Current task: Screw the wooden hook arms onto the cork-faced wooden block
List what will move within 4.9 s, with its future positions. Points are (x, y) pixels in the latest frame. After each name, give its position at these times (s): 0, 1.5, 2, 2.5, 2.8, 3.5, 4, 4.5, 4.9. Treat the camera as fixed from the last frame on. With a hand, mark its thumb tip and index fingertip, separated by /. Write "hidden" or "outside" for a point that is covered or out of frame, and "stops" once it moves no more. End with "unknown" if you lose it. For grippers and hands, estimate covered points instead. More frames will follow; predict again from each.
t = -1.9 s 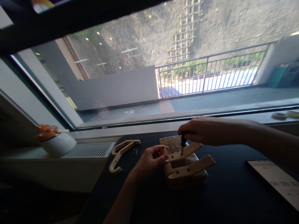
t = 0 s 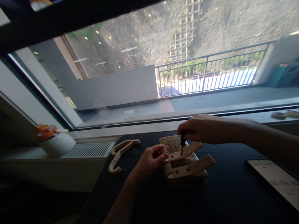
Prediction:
right hand: (186, 137)/(183, 139) (182, 139)/(181, 137) (184, 140)/(185, 142) (183, 140)/(182, 140) (183, 139)/(183, 141) (187, 141)/(183, 142) (182, 139)/(187, 141) (181, 138)/(188, 142) (175, 135)/(181, 138)

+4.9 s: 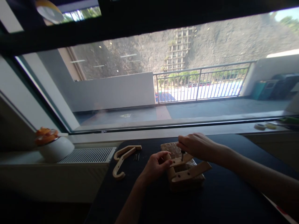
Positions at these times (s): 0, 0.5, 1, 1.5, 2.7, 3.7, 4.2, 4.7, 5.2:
small black-handled screwdriver: (183, 152) (183, 150) (183, 150) (184, 148) stops
left hand: (173, 161)/(171, 155) (172, 160)/(171, 155) (171, 160)/(171, 155) (171, 160)/(170, 155) (169, 154)/(171, 155) (170, 156)/(171, 155) (169, 155)/(171, 155) (169, 156)/(171, 155) (172, 160)/(171, 154)
right hand: (178, 142)/(183, 146) (186, 146)/(186, 149) (181, 143)/(185, 146) (188, 144)/(187, 149) (186, 143)/(187, 147) (188, 142)/(187, 145) (185, 146)/(180, 143) (184, 143)/(187, 146) (188, 143)/(185, 146)

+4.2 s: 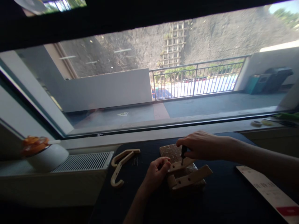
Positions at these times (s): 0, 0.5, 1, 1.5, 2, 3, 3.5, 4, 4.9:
left hand: (170, 162)/(171, 160) (170, 162)/(171, 160) (173, 167)/(171, 160) stops
right hand: (186, 153)/(180, 150) (185, 150)/(188, 152) (189, 150)/(185, 153) (185, 151)/(189, 151) (188, 151)/(188, 155) (191, 152)/(188, 155) (187, 152)/(189, 153) (188, 154)/(187, 157) (183, 155)/(183, 155)

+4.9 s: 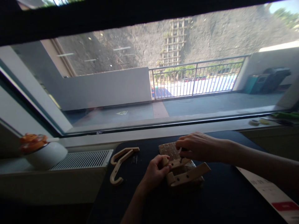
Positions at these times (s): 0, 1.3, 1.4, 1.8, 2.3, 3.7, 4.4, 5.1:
right hand: (181, 153)/(182, 153) (182, 148)/(186, 151) (182, 148)/(186, 149) (183, 150)/(183, 148) (182, 151)/(185, 152) (180, 148)/(185, 148) (182, 150)/(186, 150) (186, 151)/(187, 155)

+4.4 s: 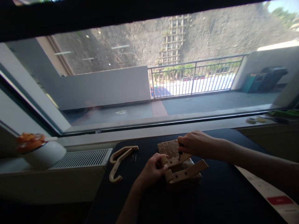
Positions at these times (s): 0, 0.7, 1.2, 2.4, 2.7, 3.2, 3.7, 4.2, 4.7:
left hand: (167, 167)/(170, 158) (168, 167)/(169, 158) (167, 167)/(169, 158) (167, 167)/(169, 158) (168, 167)/(169, 158) (168, 166)/(169, 158) (168, 167)/(169, 158) (169, 166)/(168, 153) (176, 163)/(174, 158)
right hand: (180, 147)/(184, 147) (184, 148)/(186, 152) (179, 145)/(185, 146) (187, 150)/(186, 153) (182, 150)/(184, 151) (180, 150)/(181, 147) (178, 148)/(181, 146) (184, 148)/(184, 151) (184, 149)/(184, 151)

